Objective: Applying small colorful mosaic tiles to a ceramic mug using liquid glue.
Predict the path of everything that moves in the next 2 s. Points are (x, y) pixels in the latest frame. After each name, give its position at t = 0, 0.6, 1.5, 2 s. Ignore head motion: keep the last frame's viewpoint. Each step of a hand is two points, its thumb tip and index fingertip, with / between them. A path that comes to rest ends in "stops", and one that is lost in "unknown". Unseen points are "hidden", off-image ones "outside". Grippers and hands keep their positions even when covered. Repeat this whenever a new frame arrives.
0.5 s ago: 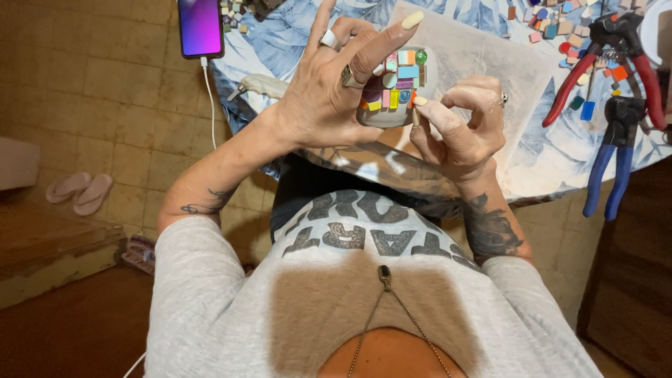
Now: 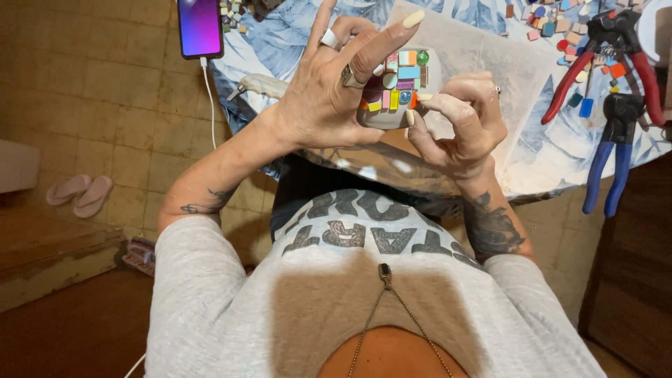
right hand: (413, 107)/(427, 97) (415, 108)/(427, 98) (424, 132)/(426, 109) (420, 126)/(423, 106)

